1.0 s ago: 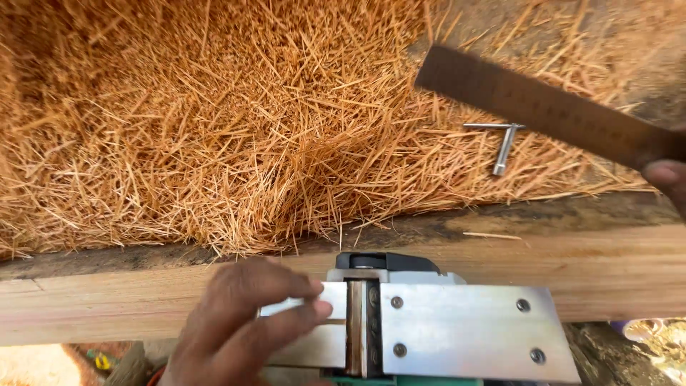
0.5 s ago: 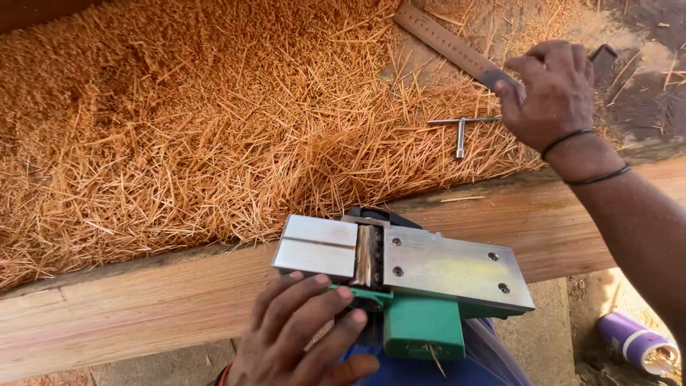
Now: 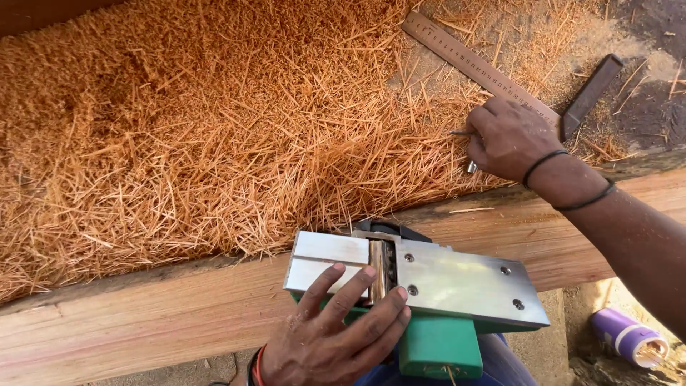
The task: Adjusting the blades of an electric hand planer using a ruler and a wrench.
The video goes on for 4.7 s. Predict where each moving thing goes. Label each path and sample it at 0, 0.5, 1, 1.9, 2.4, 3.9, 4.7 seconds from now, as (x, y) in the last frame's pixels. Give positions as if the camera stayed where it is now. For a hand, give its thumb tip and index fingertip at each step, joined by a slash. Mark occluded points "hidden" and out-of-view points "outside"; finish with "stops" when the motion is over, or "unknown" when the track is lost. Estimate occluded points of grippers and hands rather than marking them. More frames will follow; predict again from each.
metal T-handle socket wrench: (474, 148) (472, 173) (389, 238) (370, 244) (375, 246) (390, 247) (371, 243)
green electric hand planer: (416, 292) (409, 294) (409, 291) (404, 288) stops
left hand: (384, 339)/(403, 311) (378, 335)/(382, 318) (382, 328)/(379, 324) (383, 331)/(380, 325) (383, 330)/(380, 323) (378, 337)/(379, 322) (377, 326)/(372, 319)
right hand: (471, 137)/(479, 132) (487, 183)/(485, 176) (447, 265)/(419, 244) (440, 261)/(403, 247) (416, 258)/(410, 236) (446, 263)/(411, 239) (435, 249)/(399, 227)

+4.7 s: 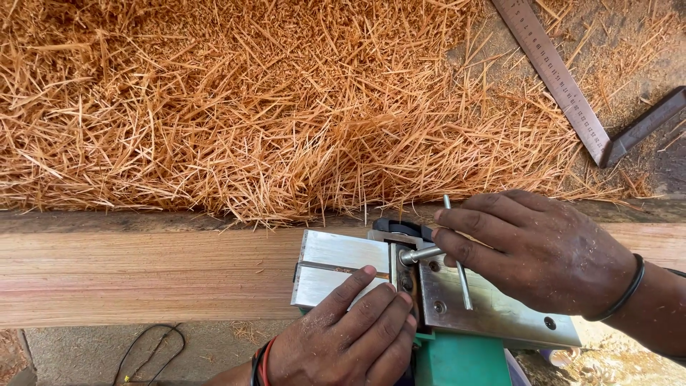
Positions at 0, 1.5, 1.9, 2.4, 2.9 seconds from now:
metal T-handle socket wrench: (437, 252) (445, 302) (439, 305) (438, 302) (436, 299)
left hand: (401, 333)/(397, 325) (386, 337)/(397, 312) (382, 339)/(394, 316) stops
right hand: (473, 261)/(440, 229) (489, 346)/(452, 303) (493, 349)/(454, 304) (461, 324)/(451, 292) (448, 308)/(443, 281)

